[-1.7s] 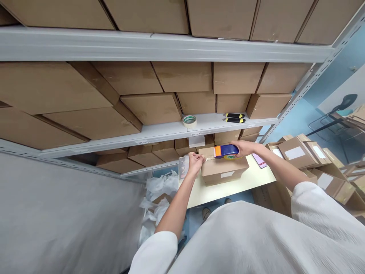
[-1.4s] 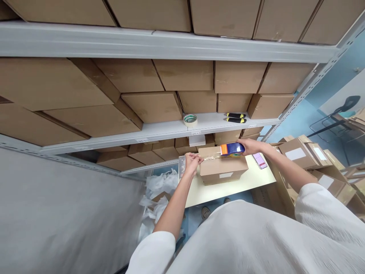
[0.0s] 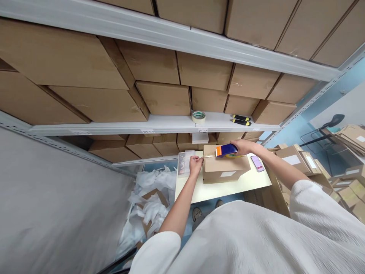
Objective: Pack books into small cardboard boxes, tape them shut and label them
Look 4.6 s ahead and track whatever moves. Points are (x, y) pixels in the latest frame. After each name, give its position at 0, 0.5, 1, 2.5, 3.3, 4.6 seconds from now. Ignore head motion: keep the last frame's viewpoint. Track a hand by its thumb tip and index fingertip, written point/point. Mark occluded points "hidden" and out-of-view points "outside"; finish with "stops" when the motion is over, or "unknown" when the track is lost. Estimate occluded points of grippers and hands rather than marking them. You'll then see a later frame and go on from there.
blue and orange tape dispenser: (226, 151) (226, 151) (228, 151) (259, 154) (254, 154) (248, 153)
right hand: (234, 156)/(232, 149) (234, 156)/(231, 149) (234, 156)/(227, 147) (266, 158)/(260, 150) (263, 154)/(256, 150) (250, 151)/(246, 148)

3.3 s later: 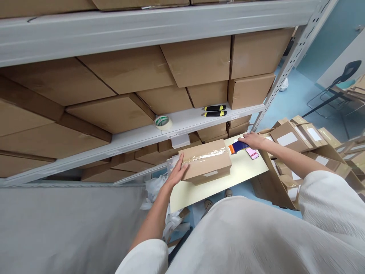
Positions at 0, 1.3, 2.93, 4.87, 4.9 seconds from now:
blue and orange tape dispenser: (238, 146) (230, 147) hidden (239, 169) (239, 169)
left hand: (188, 163)/(183, 153) (188, 162)/(184, 152) (188, 162)/(183, 153) (181, 164)/(177, 158) (181, 164)/(177, 158)
right hand: (248, 144)/(239, 141) (232, 145)/(228, 141) unknown

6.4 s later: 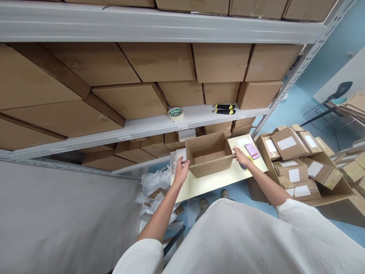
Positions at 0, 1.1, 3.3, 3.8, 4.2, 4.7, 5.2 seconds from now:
small cardboard box: (209, 155) (210, 163) (207, 156) stops
plastic-wrapped book: (178, 161) (178, 161) (172, 160) (152, 156) (186, 143) (210, 161) (210, 161)
right hand: (234, 147)/(231, 150) (224, 158)/(220, 140) (222, 151)/(220, 136) (223, 150)/(220, 136) (226, 145)/(221, 135) (226, 144)/(221, 135) (238, 139)/(235, 135)

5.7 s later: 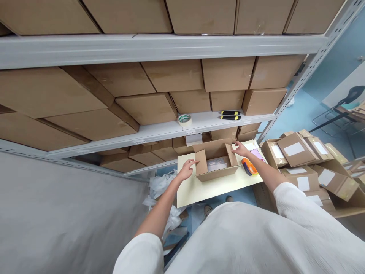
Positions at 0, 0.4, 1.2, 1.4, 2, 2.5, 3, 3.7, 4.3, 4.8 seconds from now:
blue and orange tape dispenser: (249, 167) (249, 167) (249, 167) (249, 167) (249, 167) (248, 165) (250, 166) (244, 148) (217, 156) (217, 157)
left hand: (193, 170)/(199, 162) (198, 183)/(199, 165) (201, 170)/(196, 163) (201, 168)/(194, 162) stops
right hand: (231, 150)/(233, 143) (231, 152)/(230, 141) (231, 153)/(230, 149) (232, 154)/(230, 149) (232, 155)/(230, 149) (248, 167)/(250, 166) (247, 173)/(249, 168) (246, 155)/(245, 154) (222, 156)/(221, 156) (223, 156)/(224, 156)

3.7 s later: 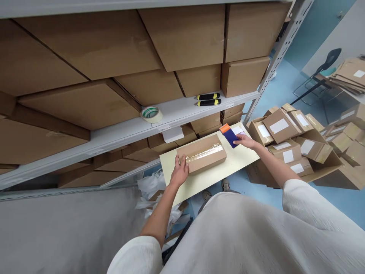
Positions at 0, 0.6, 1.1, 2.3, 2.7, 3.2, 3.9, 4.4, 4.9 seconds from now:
blue and orange tape dispenser: (230, 136) (199, 152) (200, 153) (200, 153) (201, 153) (198, 154) (207, 144) (207, 145) (197, 149)
small cardboard box: (201, 155) (200, 162) (199, 163) (197, 165) (197, 165) (197, 165) (197, 165) (202, 159) (203, 158)
left hand: (188, 163)/(184, 155) (188, 163)/(185, 155) (188, 163)/(184, 155) (190, 156)/(188, 152) (194, 157)/(189, 153) (188, 157)/(179, 155) (167, 157)/(162, 157) (193, 157)/(193, 152) (191, 158)/(191, 155)
right hand: (232, 142)/(231, 141) (207, 150)/(206, 149) (208, 149)/(209, 149) (213, 155)/(208, 149) (214, 155)/(209, 149) (213, 156)/(208, 149) (220, 146)/(216, 140) (220, 147)/(216, 140) (210, 152)/(206, 145)

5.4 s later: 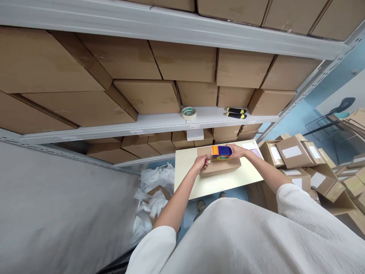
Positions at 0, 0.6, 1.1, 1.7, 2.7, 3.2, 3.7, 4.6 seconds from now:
blue and orange tape dispenser: (221, 151) (220, 153) (216, 154) (219, 152) (219, 152) (218, 153) (222, 154) (250, 151)
left hand: (209, 154)/(209, 157) (207, 152)/(205, 155) (196, 153)/(195, 157) (191, 157)/(191, 162) (194, 162)/(196, 159) (206, 163)/(205, 154) stops
right hand: (229, 159)/(226, 152) (229, 159)/(225, 153) (226, 160)/(222, 153) (229, 157)/(225, 149) (228, 157)/(224, 150) (227, 157)/(222, 149) (234, 156)/(227, 151) (260, 153)/(254, 149)

